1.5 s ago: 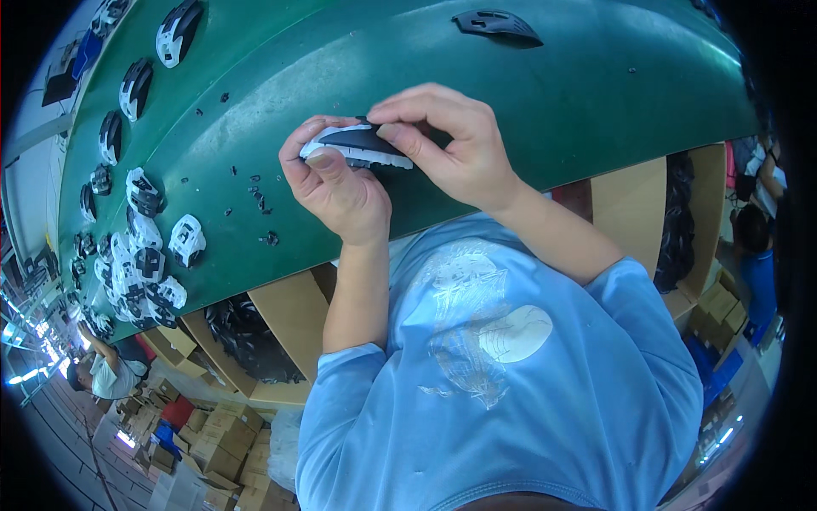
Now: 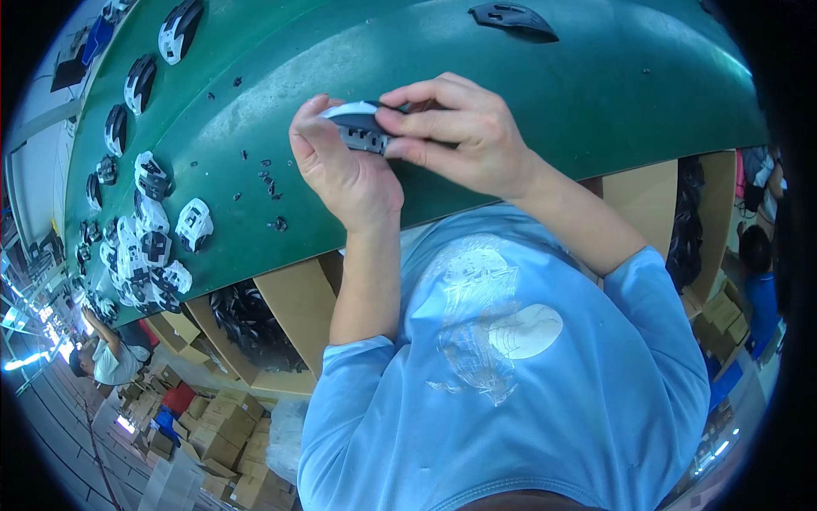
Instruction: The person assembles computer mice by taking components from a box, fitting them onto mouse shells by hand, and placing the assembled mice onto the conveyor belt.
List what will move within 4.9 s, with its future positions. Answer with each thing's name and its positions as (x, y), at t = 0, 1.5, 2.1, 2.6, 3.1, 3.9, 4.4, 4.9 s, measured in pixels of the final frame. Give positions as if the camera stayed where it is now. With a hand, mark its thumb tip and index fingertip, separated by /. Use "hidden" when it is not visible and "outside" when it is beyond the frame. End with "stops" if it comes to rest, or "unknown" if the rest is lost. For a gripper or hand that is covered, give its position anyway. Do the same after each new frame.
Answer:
white and black mouse shell: (357, 126) (212, 14) stops
white and black mouse shell: hidden outside outside outside outside (340, 91) (349, 94) (357, 86)
black mouse side panel: hidden hidden hidden (273, 272) (617, 53) (440, 93) (391, 98) (395, 89)
left hand: (300, 121)/(317, 102) (208, 282)/(216, 284) (274, 292)/(276, 294) (232, 283)/(240, 271) outside (266, 121)/(348, 50) (292, 121)/(333, 69) (334, 91)/(333, 66)
right hand: (398, 149)/(384, 121) (437, 102)/(415, 81) (421, 109)/(405, 95) (343, 239)/(292, 199) (636, 72)/(612, 7) (476, 98)/(388, 78) (410, 123)/(398, 70) (409, 122)/(401, 76)

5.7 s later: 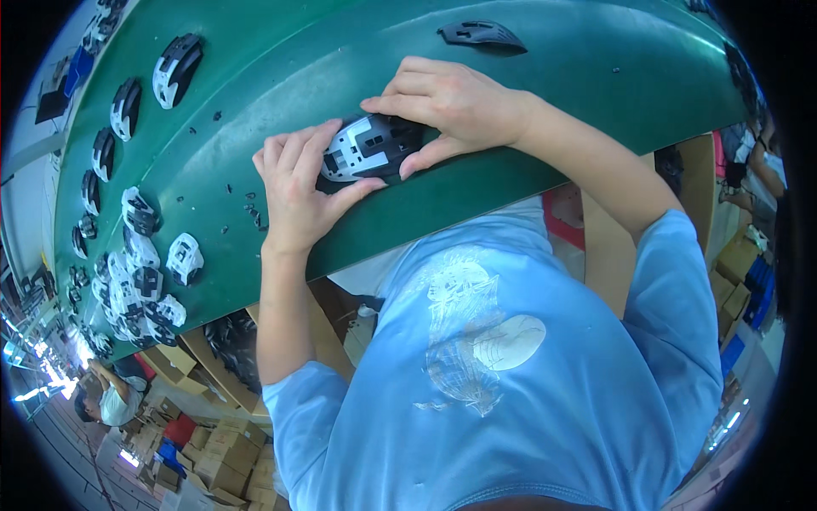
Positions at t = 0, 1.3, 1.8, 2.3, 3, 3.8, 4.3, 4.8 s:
white and black mouse shell: (368, 147) (243, 2) stops
white and black mouse shell: (185, 258) (185, 258) (287, 135) (342, 134) (326, 139) (355, 133) (375, 124) (394, 110)
black mouse side panel: (483, 36) (501, 58) (423, 70) (471, 62) (355, 120) (377, 107) (397, 96) (379, 69)
left hand: (376, 183)/(336, 124) (208, 258)/(168, 250) (291, 166)/(272, 122) (340, 147)/(356, 115) (324, 149)/(310, 122) (341, 144)/(333, 114) (362, 117)/(364, 111) (344, 124)/(379, 86)
right hand: (413, 162)/(374, 103) (516, 60)/(507, 26) (442, 60)/(411, 45) (458, 79)/(453, 38) (382, 178)/(384, 138) (412, 146)/(392, 114) (434, 144)/(412, 111) (410, 147)/(404, 67)

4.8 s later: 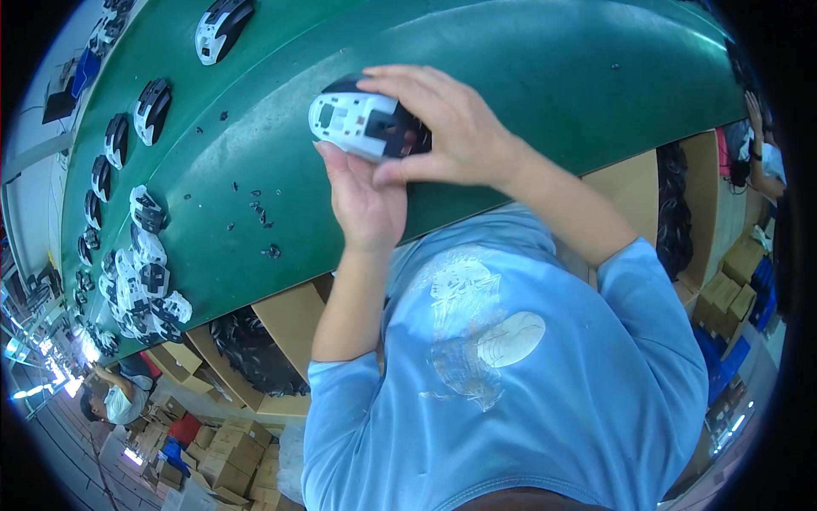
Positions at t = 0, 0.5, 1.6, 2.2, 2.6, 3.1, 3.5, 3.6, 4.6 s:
white and black mouse shell: (364, 123) (386, 121) (411, 67) (411, 67) (429, 92) (386, 134) (394, 127) (396, 123) (390, 134)
black mouse side panel: hidden hidden (273, 309) (347, 148) (561, 60) (405, 139) (412, 127) (411, 123) (408, 151)
left hand: (320, 137)/(355, 99) (391, 149)/(365, 89) (279, 307)/(273, 313) (348, 192)/(340, 172) (421, 129)/(409, 61) (440, 161)/(374, 121) (439, 147)/(386, 115) (440, 142)/(389, 111) (399, 166)/(355, 124)
right hand: (384, 157)/(373, 81) (415, 135)/(382, 83) (489, 8)/outside (355, 188)/(338, 123) (562, 73)/(563, 18) (443, 145)/(417, 116) (455, 136)/(423, 109) (457, 136)/(424, 108) (430, 147)/(379, 91)

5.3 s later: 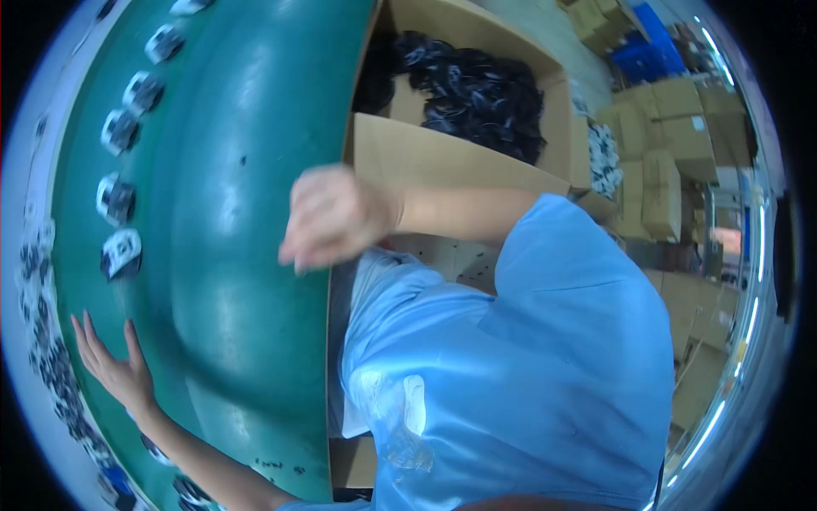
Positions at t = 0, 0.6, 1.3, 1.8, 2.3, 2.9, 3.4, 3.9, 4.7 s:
white and black mouse shell: (121, 253) (165, 311) (237, 364) (237, 364) (238, 363) (234, 330) (231, 378) (220, 377) (237, 375)
black mouse side panel: hidden hidden hidden (399, 465) (343, 484) (220, 250) (179, 343) (216, 386) (246, 385)
left hand: (117, 323)/(84, 309) (184, 322)/(146, 321) (382, 460)/(387, 467) (391, 475)/(400, 472) (328, 498)/(338, 492) (246, 328)/(203, 335) (206, 409)/(195, 368) (211, 432)/(198, 387) (241, 407)/(200, 391)
right hand: (305, 267)/(292, 255) (411, 61)/(406, 54) (217, 197)/(206, 202) (192, 234)/(182, 240) (270, 362)/(248, 372) (221, 264)/(204, 257) (175, 329)/(160, 343) (230, 373)/(206, 371) (252, 374)/(195, 352)

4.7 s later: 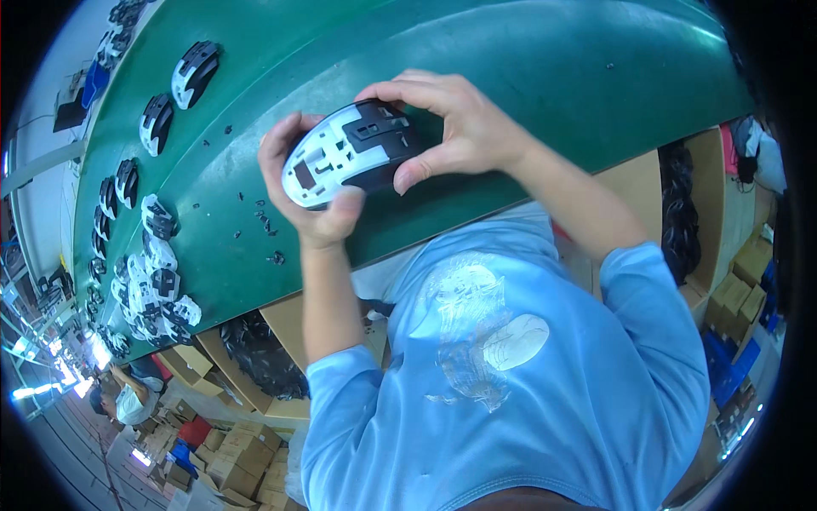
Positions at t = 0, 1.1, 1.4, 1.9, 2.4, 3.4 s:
white and black mouse shell: (347, 153) outside stops
white and black mouse shell: hidden outside (355, 109) (379, 110) (380, 96) (361, 112)
black mouse side panel: hidden hidden hidden (655, 173) (675, 177) (387, 128)
left hand: (356, 191)/(309, 119) outside (315, 157)/(292, 103) (328, 142)/(298, 101) (330, 132)/(306, 88) (311, 150)/(346, 94)
right hand: (396, 178)/(362, 89) (473, 117)/(465, 91) (680, 116)/(680, 114) (649, 181)/(658, 176) (689, 176)/(691, 176) (415, 146)/(395, 103)

